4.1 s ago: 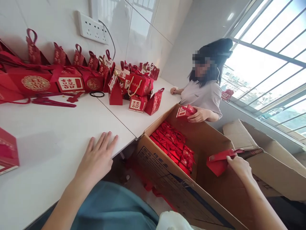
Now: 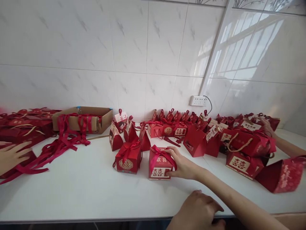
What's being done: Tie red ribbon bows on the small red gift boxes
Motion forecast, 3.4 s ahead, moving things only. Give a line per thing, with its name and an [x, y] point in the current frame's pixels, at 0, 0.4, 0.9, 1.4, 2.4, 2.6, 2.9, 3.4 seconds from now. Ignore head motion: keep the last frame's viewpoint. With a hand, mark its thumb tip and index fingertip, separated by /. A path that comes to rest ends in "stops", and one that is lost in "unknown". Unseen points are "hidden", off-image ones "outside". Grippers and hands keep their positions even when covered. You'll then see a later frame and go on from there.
red gift box with cream label and bow: [161, 164] [196, 178] [199, 180] [200, 180] [218, 170] [220, 171] [223, 173] [244, 179]
left hand: [229, 229]/[226, 210] [178, 181]/[177, 192] [190, 158]/[183, 166] [186, 161]/[180, 170] [231, 202]/[234, 205] [236, 206]/[240, 208] [239, 209]/[243, 212] [210, 187]/[207, 179]
right hand: [169, 175]/[163, 151] [214, 179]/[208, 160] [202, 159]/[208, 170] [205, 163]/[209, 174] [220, 192]/[238, 162] [222, 193]/[241, 163] [224, 196]/[244, 163] [279, 179]/[240, 172]

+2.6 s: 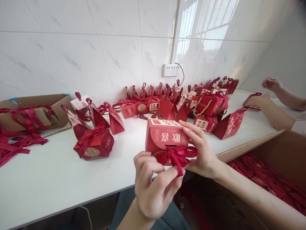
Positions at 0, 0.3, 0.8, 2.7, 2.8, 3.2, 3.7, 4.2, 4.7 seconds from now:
red gift box with cream label and bow: [167, 141] [168, 143] [195, 139] hidden hidden hidden hidden hidden hidden
square red gift box with cord handles and ribbon: hidden hidden hidden [104, 140] [106, 141] [124, 144] [159, 160] [161, 160] [155, 153]
left hand: [177, 168]/[179, 170] [178, 171]/[179, 174] [172, 153]/[171, 146] [130, 152]/[120, 144] [118, 144]/[95, 137] [126, 148]/[114, 136] [144, 154]/[141, 152] [139, 154]/[140, 164] [89, 159]/[88, 168]
right hand: [174, 157]/[185, 129] [175, 159]/[187, 128] [218, 133]/[195, 134] unknown

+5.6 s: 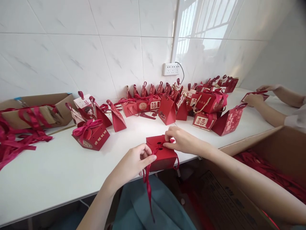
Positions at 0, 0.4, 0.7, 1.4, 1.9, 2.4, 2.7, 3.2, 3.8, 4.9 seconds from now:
square red gift box with cord handles and ribbon: [161, 153] [160, 157] [159, 157] [155, 165] [160, 161] [155, 160] [158, 160] [158, 157] stops
left hand: [155, 154]/[150, 158] [146, 146]/[144, 151] [134, 153]/[128, 161] [144, 110]/[156, 102] [151, 141]/[147, 144] [156, 151]/[150, 150] [151, 144]/[150, 148] [148, 143]/[148, 145] [148, 144]/[150, 145] [134, 129]/[133, 130]
right hand: [165, 144]/[168, 143] [172, 141]/[182, 143] [182, 125]/[194, 130] [184, 104]/[168, 109] [165, 143]/[161, 145] [156, 149]/[157, 151] [158, 144]/[159, 145] [160, 145]/[160, 145] [163, 153]/[169, 153] [189, 106]/[184, 111]

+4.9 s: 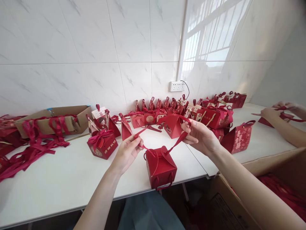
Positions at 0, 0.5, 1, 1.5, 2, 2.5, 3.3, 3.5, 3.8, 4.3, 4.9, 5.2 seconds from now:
left hand: [142, 140]/[141, 141] [125, 133]/[124, 135] [123, 126]/[122, 130] [153, 121]/[153, 119] [162, 124]/[161, 128] [158, 127]/[160, 125] [163, 135]/[164, 136] [161, 134]/[162, 134] [154, 129]/[156, 126] [133, 140]/[132, 143] [126, 161]/[125, 163] [125, 160]/[119, 150]
right hand: [190, 122]/[187, 126] [184, 121]/[182, 124] [183, 115]/[185, 117] [162, 110]/[165, 119] [155, 118]/[167, 100] [159, 117]/[162, 128] [160, 141]/[159, 138] [166, 137]/[158, 135] [165, 122]/[161, 123] [187, 132]/[193, 120] [200, 150]/[203, 140] [195, 153]/[197, 145]

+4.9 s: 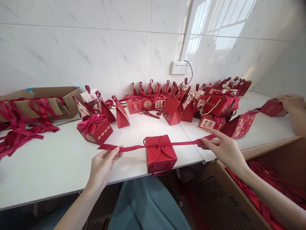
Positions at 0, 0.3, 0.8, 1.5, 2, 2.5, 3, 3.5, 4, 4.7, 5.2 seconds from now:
left hand: [120, 148]/[119, 151] [119, 148]/[112, 137] [148, 147]/[141, 157] [147, 146]/[138, 156] [148, 148]/[139, 158] [145, 150]/[137, 159] [144, 149]/[138, 159] [148, 145]/[144, 152] [149, 145]/[152, 150] [153, 141]/[159, 142] [153, 134]/[154, 131]
right hand: [201, 138]/[203, 128] [194, 141]/[196, 132] [170, 141]/[176, 149] [173, 149]/[176, 151] [173, 147]/[176, 151] [174, 148]/[180, 151] [175, 146]/[180, 151] [157, 143]/[153, 145] [156, 140]/[150, 144] [157, 143]/[154, 144] [154, 144]/[154, 136]

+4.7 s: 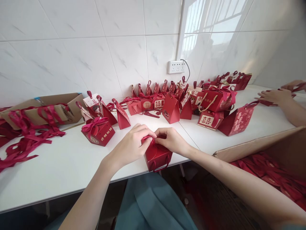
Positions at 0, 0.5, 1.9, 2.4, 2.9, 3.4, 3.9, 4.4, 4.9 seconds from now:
left hand: [151, 139]/[157, 140] [151, 133]/[152, 130] [154, 140]/[157, 147] [152, 137]/[154, 148] [152, 138]/[154, 148] [148, 145]/[148, 148] [149, 151]/[149, 156] [147, 148]/[146, 155] [145, 150]/[144, 157]
right hand: [155, 140]/[153, 141] [153, 142]/[153, 134] [155, 141]/[156, 139] [157, 146]/[159, 144] [159, 141]/[164, 146] [169, 136]/[171, 145] [167, 141]/[182, 148] [166, 148]/[176, 149] [171, 149]/[181, 146]

